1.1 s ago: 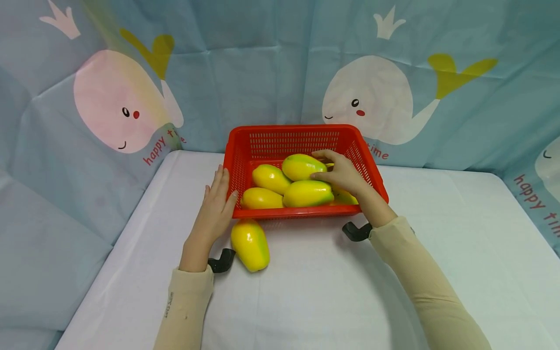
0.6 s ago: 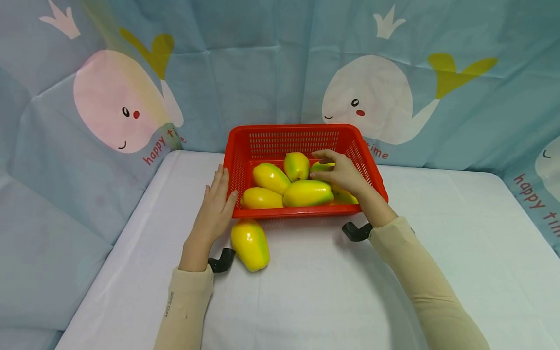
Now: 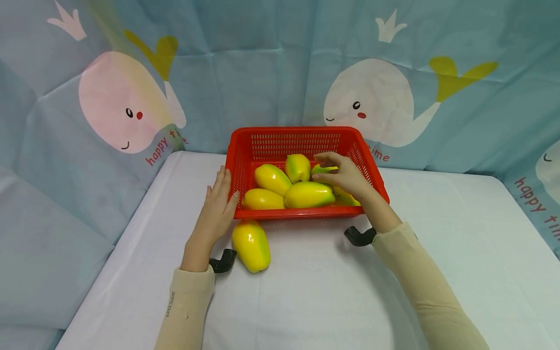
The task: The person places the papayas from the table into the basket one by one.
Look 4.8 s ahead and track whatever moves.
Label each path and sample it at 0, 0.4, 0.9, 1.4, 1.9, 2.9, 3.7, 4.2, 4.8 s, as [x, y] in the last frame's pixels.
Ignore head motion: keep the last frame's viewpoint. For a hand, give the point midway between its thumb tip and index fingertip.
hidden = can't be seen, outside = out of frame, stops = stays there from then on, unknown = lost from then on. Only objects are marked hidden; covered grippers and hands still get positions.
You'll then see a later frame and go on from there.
yellow-green papaya: [251, 246] [251, 246] [251, 246] [251, 246] [251, 246] [252, 242] [252, 241] [255, 242] [272, 245]
right hand: [309, 167] [312, 172] [314, 183] [299, 212] [269, 244] [254, 248] [251, 243] [255, 244] [273, 247]

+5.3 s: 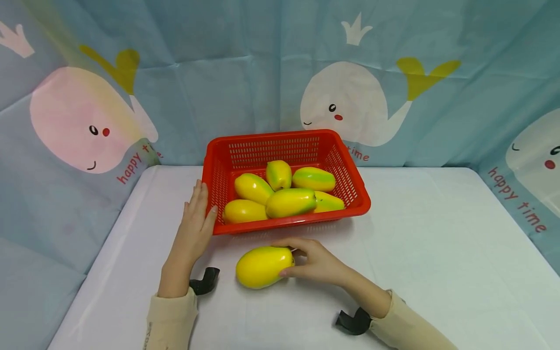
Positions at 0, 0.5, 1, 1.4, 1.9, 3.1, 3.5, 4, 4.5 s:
yellow-green papaya: [264, 266] [271, 254] [284, 234] [294, 217] [306, 187] [313, 134] [310, 149] [305, 156] [307, 160]
right hand: [268, 261] [278, 250] [295, 233] [307, 216] [319, 185] [320, 128] [314, 139] [308, 147] [318, 138]

